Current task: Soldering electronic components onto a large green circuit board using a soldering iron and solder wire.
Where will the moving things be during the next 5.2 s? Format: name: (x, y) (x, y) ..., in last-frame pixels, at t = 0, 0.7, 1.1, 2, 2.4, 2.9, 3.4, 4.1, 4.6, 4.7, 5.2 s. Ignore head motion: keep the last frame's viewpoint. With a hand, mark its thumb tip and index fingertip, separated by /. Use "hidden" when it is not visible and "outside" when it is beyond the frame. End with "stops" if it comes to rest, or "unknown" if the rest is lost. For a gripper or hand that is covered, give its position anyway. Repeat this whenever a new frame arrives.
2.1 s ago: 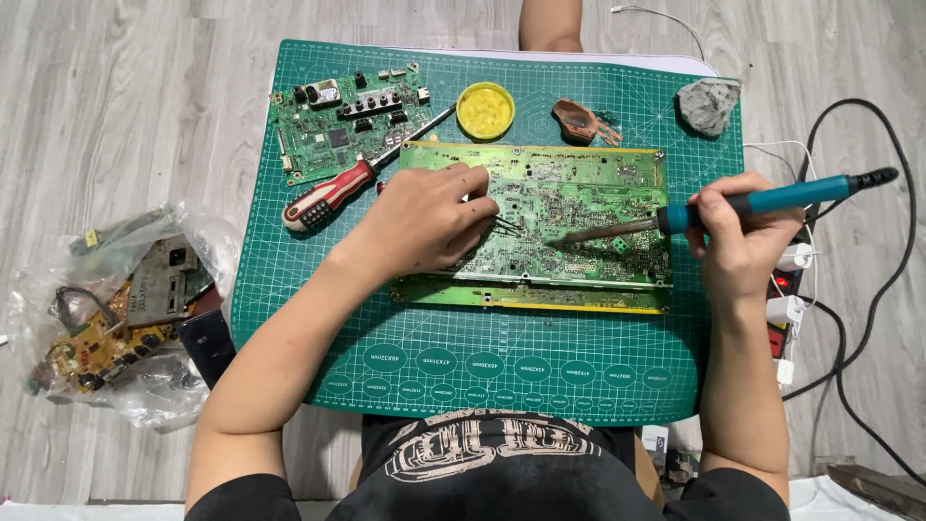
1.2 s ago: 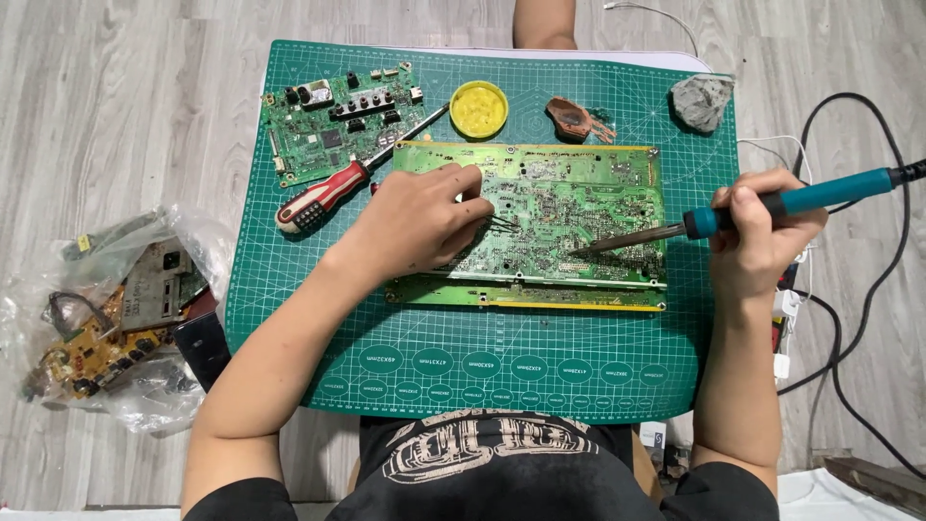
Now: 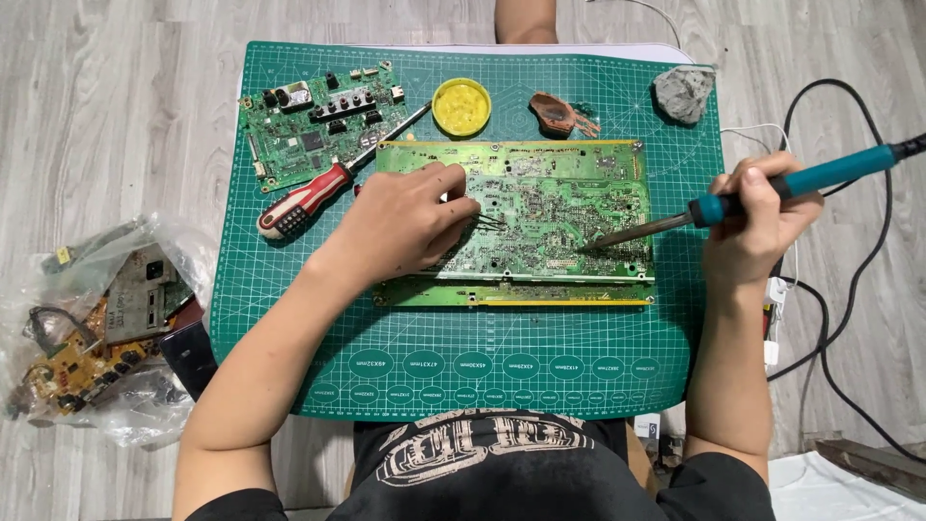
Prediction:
teal-handled soldering iron: (747, 200) (738, 196) (745, 198) (747, 195) (753, 193) (754, 192) (782, 198) (775, 235) (735, 204) (715, 213) (694, 213)
right hand: (750, 175)/(746, 191) (736, 171)/(726, 184) (740, 171)/(731, 183) (741, 167)/(733, 179) (751, 168)/(746, 176) (754, 167)/(746, 181) (797, 168)/(786, 184) (771, 215)/(779, 225) (717, 184)/(722, 189) (690, 198)/(704, 199) (680, 193)/(688, 205)

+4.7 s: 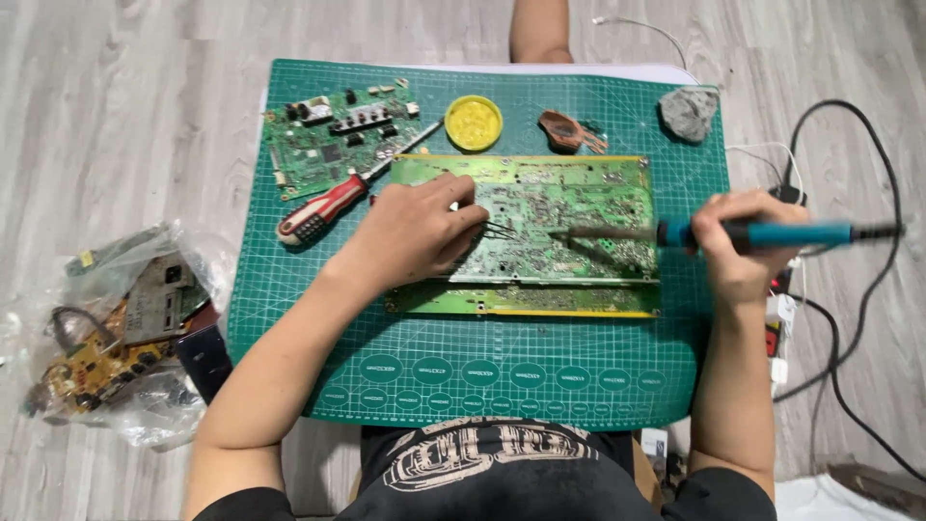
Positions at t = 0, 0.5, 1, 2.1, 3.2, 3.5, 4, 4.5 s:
teal-handled soldering iron: (723, 233) (702, 232) (701, 231) (665, 164) (670, 177) (656, 181) stops
metal tweezers: (486, 227) (487, 233) (486, 231) (487, 199) (475, 207) (472, 203) stops
left hand: (472, 221)/(467, 215) (472, 231)/(464, 224) (471, 230)/(461, 223) (472, 197)/(475, 192) (465, 197)/(466, 196) (463, 194)/(460, 194) (468, 189)/(462, 187) (466, 185)/(462, 187)
right hand: (699, 218)/(712, 219) (689, 212)/(697, 224) (686, 209)/(695, 221) (662, 127)/(665, 157) (663, 144)/(663, 185) (645, 156)/(646, 193) (637, 163)/(635, 195) (639, 176)/(638, 206)

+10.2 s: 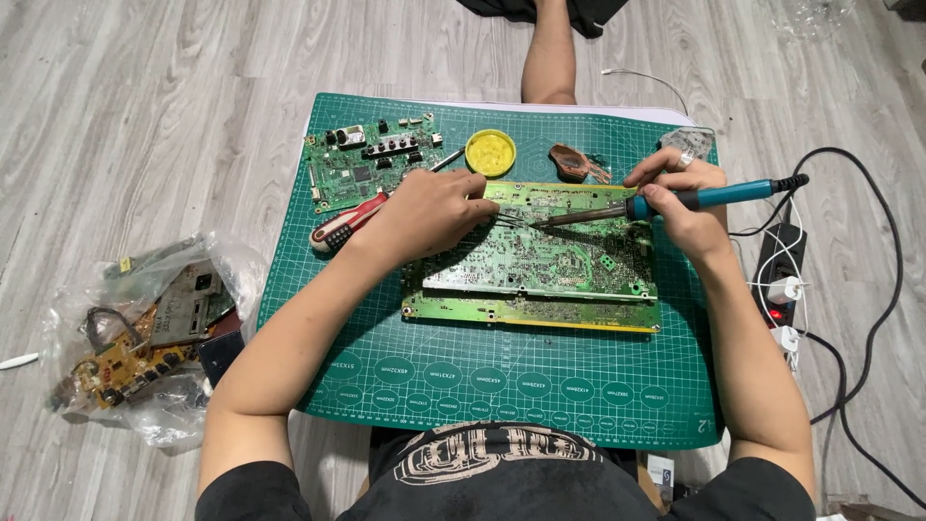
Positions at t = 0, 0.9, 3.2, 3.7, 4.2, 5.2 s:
left hand: (488, 210)/(489, 209) (489, 211)/(490, 210) (212, 395)/(200, 394) (206, 397)/(208, 387) (145, 349)/(140, 336) (476, 218)/(470, 209)

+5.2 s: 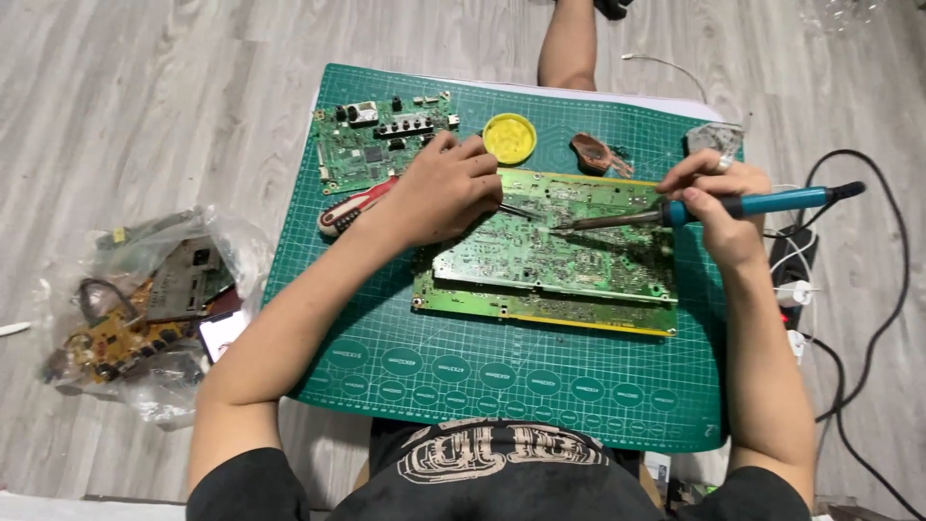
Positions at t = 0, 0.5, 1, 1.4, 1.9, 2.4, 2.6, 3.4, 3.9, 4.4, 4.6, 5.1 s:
teal-handled soldering iron: (705, 210) (692, 206) (692, 205) (687, 213) (692, 210) (692, 220) (689, 223) (690, 234) (687, 224) (685, 228) (688, 224) (690, 220)
metal tweezers: (503, 207) (495, 199) (492, 201) (493, 203) (492, 201) stops
left hand: (497, 199)/(491, 189) (479, 195)/(480, 188) (478, 200)/(479, 192) (478, 200)/(478, 194) (473, 194)/(486, 196) (472, 189)/(480, 187) (469, 190)/(476, 188) (457, 183)/(473, 185) (456, 180)/(473, 184) (471, 184)/(483, 183) (472, 185)/(483, 181) (472, 186)/(477, 188)
right hand: (685, 197)/(674, 202) (667, 195)/(658, 206) (670, 187)/(653, 191) (665, 200)/(658, 212) (669, 198)/(664, 210) (668, 210)/(663, 219) (666, 212)/(662, 218) (668, 223)/(666, 231) (664, 215)/(660, 219) (655, 207)/(666, 232) (659, 201)/(670, 229) (666, 197)/(674, 226)

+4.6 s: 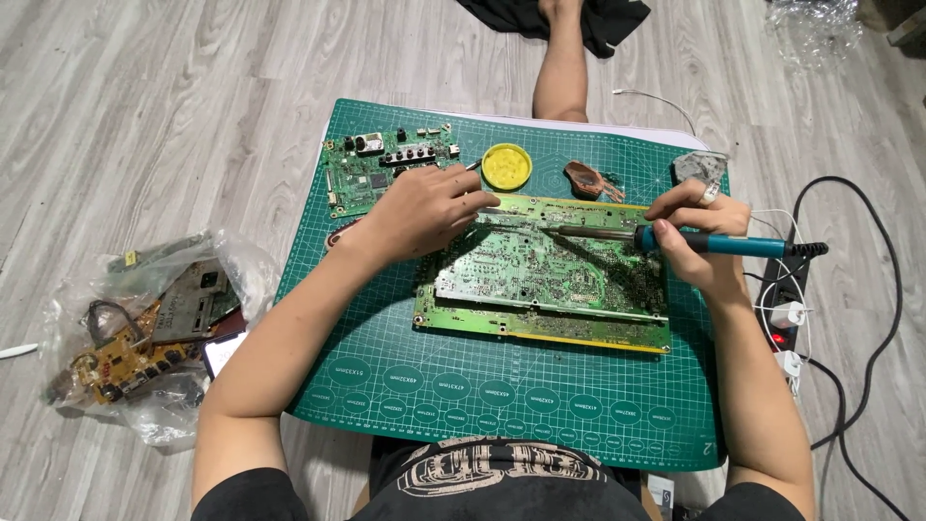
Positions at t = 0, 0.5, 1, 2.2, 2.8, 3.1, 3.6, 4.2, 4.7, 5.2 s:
teal-handled soldering iron: (683, 242) (685, 238) (682, 242) (677, 239) (676, 239) (676, 238) (663, 244) stops
right hand: (655, 219)/(666, 246) (661, 215)/(670, 243) (663, 232)/(659, 243) (653, 228)/(648, 236) (646, 220)/(657, 245) (645, 219)/(659, 245) (632, 231)/(648, 252) (637, 223)/(653, 245) (630, 232)/(644, 250) (635, 229)/(647, 251)

